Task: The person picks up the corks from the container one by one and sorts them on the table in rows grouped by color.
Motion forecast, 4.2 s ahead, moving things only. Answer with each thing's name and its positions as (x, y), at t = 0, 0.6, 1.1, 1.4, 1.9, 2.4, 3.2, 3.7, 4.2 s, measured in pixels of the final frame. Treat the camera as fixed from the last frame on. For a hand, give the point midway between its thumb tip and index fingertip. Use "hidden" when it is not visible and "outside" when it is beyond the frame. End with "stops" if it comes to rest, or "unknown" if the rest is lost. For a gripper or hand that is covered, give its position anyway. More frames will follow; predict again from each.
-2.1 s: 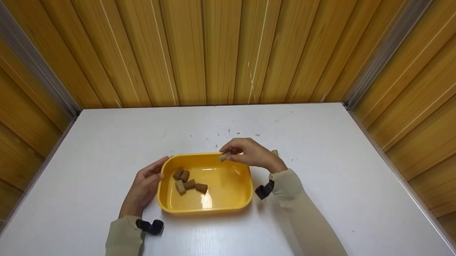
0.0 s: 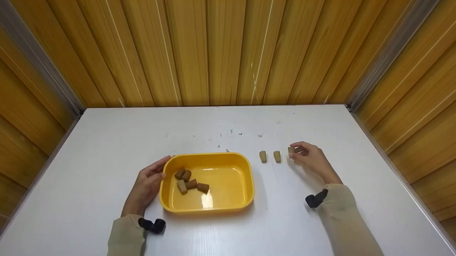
right hand: (294, 153) (298, 155) (298, 157) (297, 157) (296, 156) (295, 156) (297, 154) (299, 148) (292, 141)

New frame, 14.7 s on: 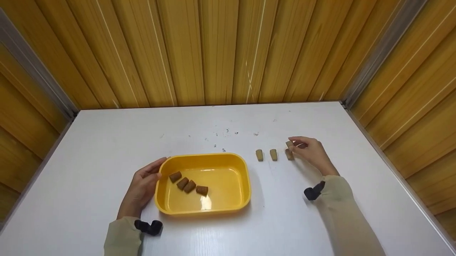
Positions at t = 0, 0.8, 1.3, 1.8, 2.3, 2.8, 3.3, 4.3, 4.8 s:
light tan cork: (290, 146) (301, 152) (303, 152) (303, 152) (302, 153) (302, 152) (302, 153) (302, 153) hidden
right hand: (294, 145) (305, 151) (307, 152) (307, 152) (307, 152) (307, 151) (310, 148) (298, 139) (276, 143)

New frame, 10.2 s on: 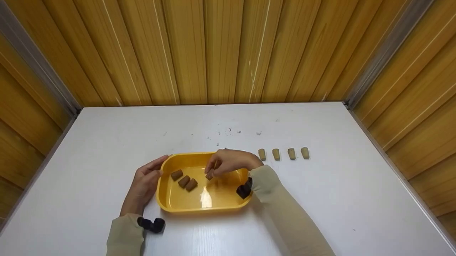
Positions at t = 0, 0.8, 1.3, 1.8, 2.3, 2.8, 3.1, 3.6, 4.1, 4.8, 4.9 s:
dark brown cork: (209, 175) (219, 169) (229, 164) (241, 160) (254, 161) (263, 166) (267, 170) stops
right hand: (214, 178) (221, 170) (230, 164) (242, 160) (255, 160) (265, 166) (268, 170) stops

